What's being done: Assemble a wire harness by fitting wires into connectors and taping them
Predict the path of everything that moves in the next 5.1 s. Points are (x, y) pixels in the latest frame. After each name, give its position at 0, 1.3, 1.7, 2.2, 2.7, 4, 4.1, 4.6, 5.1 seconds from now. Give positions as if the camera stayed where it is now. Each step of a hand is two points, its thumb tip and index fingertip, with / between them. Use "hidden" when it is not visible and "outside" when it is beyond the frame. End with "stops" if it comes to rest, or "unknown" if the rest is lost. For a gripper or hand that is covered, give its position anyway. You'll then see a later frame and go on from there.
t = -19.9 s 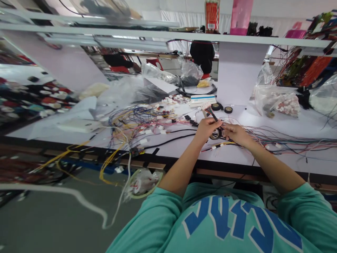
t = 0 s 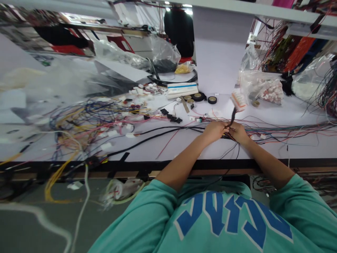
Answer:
black tape roll: hidden (223, 138) (230, 135) hidden hidden hidden hidden hidden hidden
wire harness with white connector: (229, 126) (223, 128) (222, 127) (226, 130) (227, 129) (224, 125) (225, 126) (222, 129) (222, 130)
right hand: (225, 128)/(223, 131) (229, 134)/(225, 133) (227, 142)/(226, 138) (232, 134)/(226, 130) (231, 132)/(228, 131) (223, 146)/(227, 150) (226, 144)/(225, 148) (244, 117)/(243, 119) (245, 117)/(244, 119)

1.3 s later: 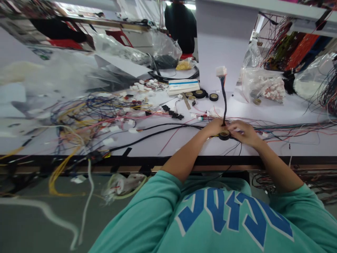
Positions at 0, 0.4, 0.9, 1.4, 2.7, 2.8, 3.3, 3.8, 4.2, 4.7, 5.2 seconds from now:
black tape roll: (224, 135) (231, 132) hidden hidden hidden hidden hidden hidden (245, 112) (246, 114) (250, 114)
left hand: (226, 129)/(227, 131) (225, 127)/(226, 131) (232, 131)/(228, 130) (228, 130)/(228, 129) (226, 123)/(225, 125) (227, 124)/(225, 125) (226, 129)/(229, 128) (225, 130)/(227, 130) (225, 130)/(223, 131) (222, 127)/(222, 128) (214, 140)/(219, 134)
right hand: (230, 131)/(226, 130) (228, 138)/(227, 135) (233, 131)/(227, 127) (232, 129)/(229, 129) (224, 143)/(228, 147) (227, 140)/(226, 145) (245, 114)/(244, 116) (246, 115)/(244, 116) (246, 114)/(243, 113) (247, 111)/(246, 106) (225, 132)/(224, 130)

